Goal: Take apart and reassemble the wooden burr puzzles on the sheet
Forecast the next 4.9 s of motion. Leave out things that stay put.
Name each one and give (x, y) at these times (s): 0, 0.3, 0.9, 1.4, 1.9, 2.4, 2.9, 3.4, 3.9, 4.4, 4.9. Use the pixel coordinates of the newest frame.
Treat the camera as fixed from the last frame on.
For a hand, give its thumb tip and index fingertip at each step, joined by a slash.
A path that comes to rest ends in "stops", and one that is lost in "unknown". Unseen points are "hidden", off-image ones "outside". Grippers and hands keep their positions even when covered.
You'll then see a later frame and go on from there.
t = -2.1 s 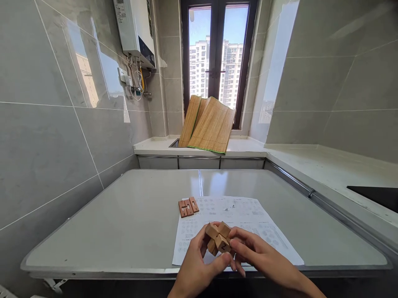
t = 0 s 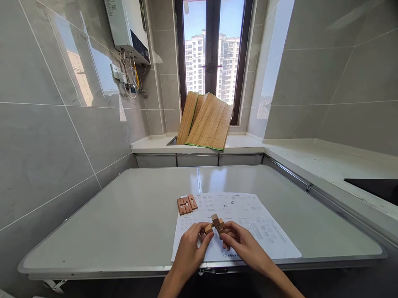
light wooden notched block: (208, 228) (204, 236) (183, 229) (192, 234) (189, 235) (178, 219) (183, 217) stops
light wooden notched block: (201, 236) (201, 236) (201, 236) (201, 236) (194, 232) (183, 218) (186, 215) stops
light wooden notched block: (219, 224) (217, 237) (212, 225) (205, 228) (197, 228) (185, 217) (190, 212) stops
left hand: (212, 233)/(213, 228) (210, 237)/(212, 241) (184, 235)/(181, 239) (195, 243)/(189, 241) (197, 236)/(194, 222) (185, 219)/(178, 211) (189, 222)/(181, 209) (184, 226)/(182, 229) stops
right hand: (220, 233)/(218, 233) (222, 251)/(216, 253) (218, 232)/(218, 234) (212, 235)/(213, 237) (221, 233)/(216, 231) (241, 228)/(238, 226) (242, 227)/(239, 227) stops

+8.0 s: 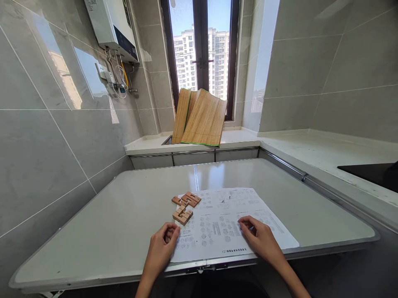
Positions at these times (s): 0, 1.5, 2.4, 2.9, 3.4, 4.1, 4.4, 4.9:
reddish flat slotted wooden piece: (178, 201) (178, 201) (183, 203) (190, 198) (194, 193) (201, 195) (209, 199) (215, 203)
reddish flat slotted wooden piece: (189, 200) (189, 200) (189, 200) (194, 197) (198, 193) (205, 194) (213, 199) (221, 205)
reddish flat slotted wooden piece: (194, 197) (194, 197) (194, 197) (198, 194) (204, 192) (211, 195) (219, 200) (227, 203)
left hand: (181, 227)/(179, 232) (180, 228)/(179, 232) (194, 208)/(181, 195) (197, 205)/(192, 199) (203, 201)/(204, 198) (209, 206)/(212, 203) (217, 211)/(219, 208) (229, 228)/(227, 201)

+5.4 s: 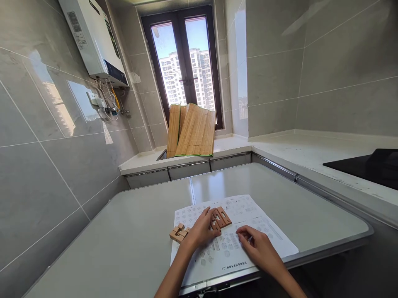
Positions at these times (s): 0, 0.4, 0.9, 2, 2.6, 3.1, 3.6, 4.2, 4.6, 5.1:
reddish flat slotted wooden piece: (213, 223) hidden hidden hidden hidden hidden (217, 237) (210, 231) (209, 231) (214, 230)
reddish flat slotted wooden piece: (219, 219) (219, 219) (221, 219) (221, 220) (222, 221) (227, 231) (224, 234) (223, 240) stops
reddish flat slotted wooden piece: (225, 216) (225, 216) (225, 217) (227, 218) (227, 218) (232, 228) (233, 233) (232, 230) (231, 224) (224, 222)
left hand: (221, 236)/(216, 208) (233, 230)/(219, 206) (232, 225)/(224, 208) (234, 226)/(224, 209) (234, 227)/(225, 211) (241, 245)/(231, 215) (232, 256)/(220, 217) (210, 238)/(208, 231) (208, 237)/(207, 242) (212, 234)/(215, 247)
right hand: (239, 234)/(237, 236) (239, 234)/(236, 236) (239, 234)/(236, 237) (239, 234)/(236, 237) (239, 234)/(236, 237) (241, 230)/(239, 230) (236, 241)/(235, 236) (240, 238)/(237, 230) (239, 228)/(240, 234) (231, 231)/(228, 236)

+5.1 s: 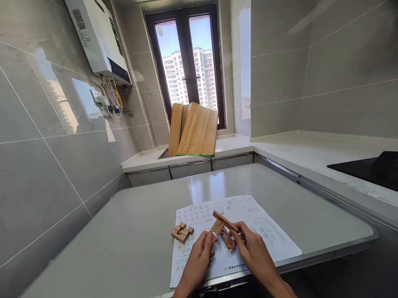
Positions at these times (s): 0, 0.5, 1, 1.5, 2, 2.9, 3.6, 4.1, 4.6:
reddish flat slotted wooden piece: (216, 229) (217, 234) (217, 236) (217, 238) (219, 238) (217, 236) (218, 234) (217, 238) (204, 235)
reddish flat slotted wooden piece: (226, 222) (224, 227) (224, 230) (223, 233) (224, 235) (219, 237) (219, 234) (218, 235) (205, 232)
left hand: (214, 234)/(217, 246) (214, 238)/(215, 250) (213, 238)/(215, 249) (215, 241)/(217, 253) (217, 242)/(221, 253) (218, 238)/(220, 251) (218, 236)/(221, 250) (216, 236)/(219, 251) (203, 236)/(210, 244)
right hand: (233, 231)/(230, 235) (230, 237)/(227, 238) (231, 238)/(229, 244) (231, 246)/(226, 249) (232, 246)/(229, 252) (229, 249)/(219, 241) (228, 245)/(218, 237) (228, 245)/(218, 240) (229, 242)/(227, 236)

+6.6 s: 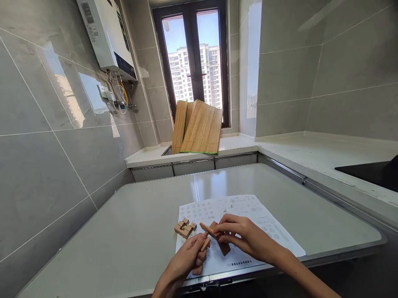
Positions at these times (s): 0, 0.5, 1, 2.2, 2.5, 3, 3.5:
reddish flat slotted wooden piece: (210, 234) (209, 238) (208, 238) (216, 254) (217, 252) (221, 263) (223, 258)
reddish flat slotted wooden piece: (223, 243) (222, 241) (223, 243) (220, 241) (220, 241) (225, 249) (233, 245)
reddish flat slotted wooden piece: (210, 231) (209, 234) (210, 233) (222, 244) (223, 242) (229, 251) (233, 252)
left hand: (208, 233)/(205, 246) (206, 237)/(204, 250) (208, 237)/(202, 250) (217, 243)/(212, 259) (219, 246)/(219, 261) (225, 255)/(215, 270) (222, 252)/(219, 269)
right hand: (221, 237)/(210, 235) (221, 237)/(214, 239) (220, 236)/(213, 236) (219, 239)/(212, 242) (220, 237)/(214, 239) (224, 248)/(219, 249) (234, 248)/(232, 250)

